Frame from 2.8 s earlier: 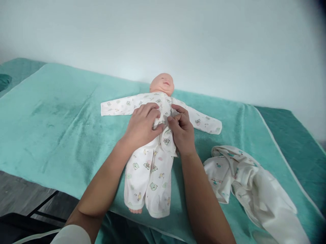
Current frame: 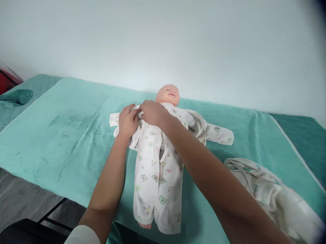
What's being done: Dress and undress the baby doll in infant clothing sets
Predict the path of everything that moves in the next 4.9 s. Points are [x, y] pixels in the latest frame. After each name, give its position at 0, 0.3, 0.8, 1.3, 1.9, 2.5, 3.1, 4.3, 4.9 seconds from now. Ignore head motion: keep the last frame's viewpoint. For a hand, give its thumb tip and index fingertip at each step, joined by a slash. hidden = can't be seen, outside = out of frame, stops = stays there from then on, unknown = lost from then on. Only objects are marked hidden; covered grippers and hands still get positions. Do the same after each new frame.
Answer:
baby doll: [164, 132] [164, 133] [164, 133] [176, 135] [167, 135] [168, 132] [167, 129] [149, 120] [154, 127]
white baby shirt with green bear print: [163, 125] [162, 126] [161, 127] [147, 133] [142, 134] [165, 129] [193, 143] [187, 140] [193, 146]
left hand: [134, 117]/[140, 111] [129, 117]/[135, 111] [130, 118]/[135, 111] [126, 120]/[132, 111] [130, 118]/[132, 109] [129, 119]/[131, 109] [194, 125]/[191, 125] [177, 110]/[182, 103] [182, 119]/[185, 114]
right hand: [144, 114]/[141, 113] [149, 118]/[144, 113] [138, 119]/[139, 113] [155, 110]/[156, 108] [141, 113]/[141, 109] [196, 122]/[191, 116] [199, 121]/[199, 116] [210, 124]/[208, 116] [221, 116]/[221, 112]

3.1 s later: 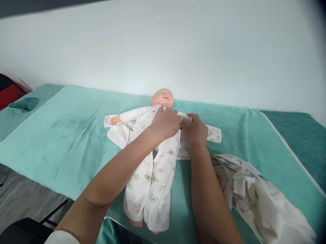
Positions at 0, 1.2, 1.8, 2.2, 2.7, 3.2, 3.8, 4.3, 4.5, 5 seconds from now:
baby doll: [158, 129] [141, 121] [146, 127] stops
white baby pants with green bear print: [152, 172] [152, 172] [152, 172] [145, 164] [144, 168] [144, 170] [143, 177] [143, 181] [142, 183] [143, 184]
left hand: [178, 123]/[177, 124] [162, 111]/[168, 104] [167, 118]/[171, 114] [149, 116]/[145, 110] [156, 123]/[149, 122] [135, 124]/[132, 132] [132, 148]/[126, 147] [126, 153]/[125, 150] [130, 167]/[126, 157] [125, 163]/[123, 164]
right hand: [185, 120]/[187, 115] [196, 123]/[195, 115] [203, 115]/[204, 111] [155, 124]/[156, 113] [148, 129]/[156, 121] [156, 129]/[172, 134] [160, 157]/[165, 153] [163, 160]/[162, 156] [155, 174]/[160, 164] [165, 173]/[168, 176]

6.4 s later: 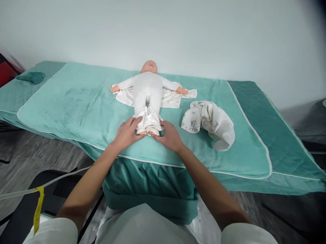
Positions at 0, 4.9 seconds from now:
white baby pants with green bear print: [149, 121] [140, 98]
left hand: [144, 135]/[141, 118] [145, 43]/[147, 52]
right hand: [151, 134]/[156, 125] [153, 68]/[159, 38]

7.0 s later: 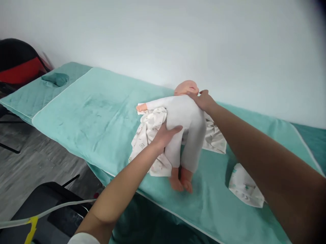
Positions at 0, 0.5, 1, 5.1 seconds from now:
baby doll: [185, 117] [135, 94] [121, 97] [126, 100]
white baby shirt with green bear print: [211, 136] [211, 136] [211, 136] outside
white baby pants with green bear print: [149, 141] [149, 141] [149, 141] outside
left hand: [185, 126]/[181, 123] [129, 98]/[133, 101] [118, 121]/[120, 107] [91, 197]/[80, 194]

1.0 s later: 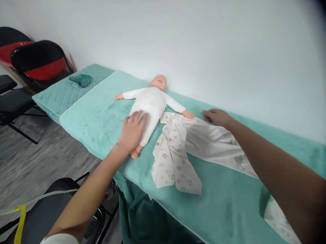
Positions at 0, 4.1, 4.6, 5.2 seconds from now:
white baby shirt with green bear print: [214, 144] outside outside outside
white baby pants with green bear print: [172, 156] outside outside outside
left hand: [143, 128]/[147, 115] [109, 201]/[98, 196] unknown
right hand: [202, 110]/[204, 118] outside/[142, 232] [158, 243]/[153, 233] outside

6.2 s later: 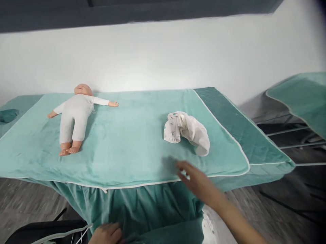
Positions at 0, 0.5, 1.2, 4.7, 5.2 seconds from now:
white baby shirt with teal print: [195, 131] [207, 130] [195, 129] [196, 132] [170, 132]
white baby pants with teal print: [172, 130] [179, 126] [168, 99] hidden [135, 137]
right hand: [177, 173]/[174, 171] [197, 129]/[196, 128] [189, 82]/[190, 92] [208, 117]/[209, 117] [138, 143]/[131, 131]

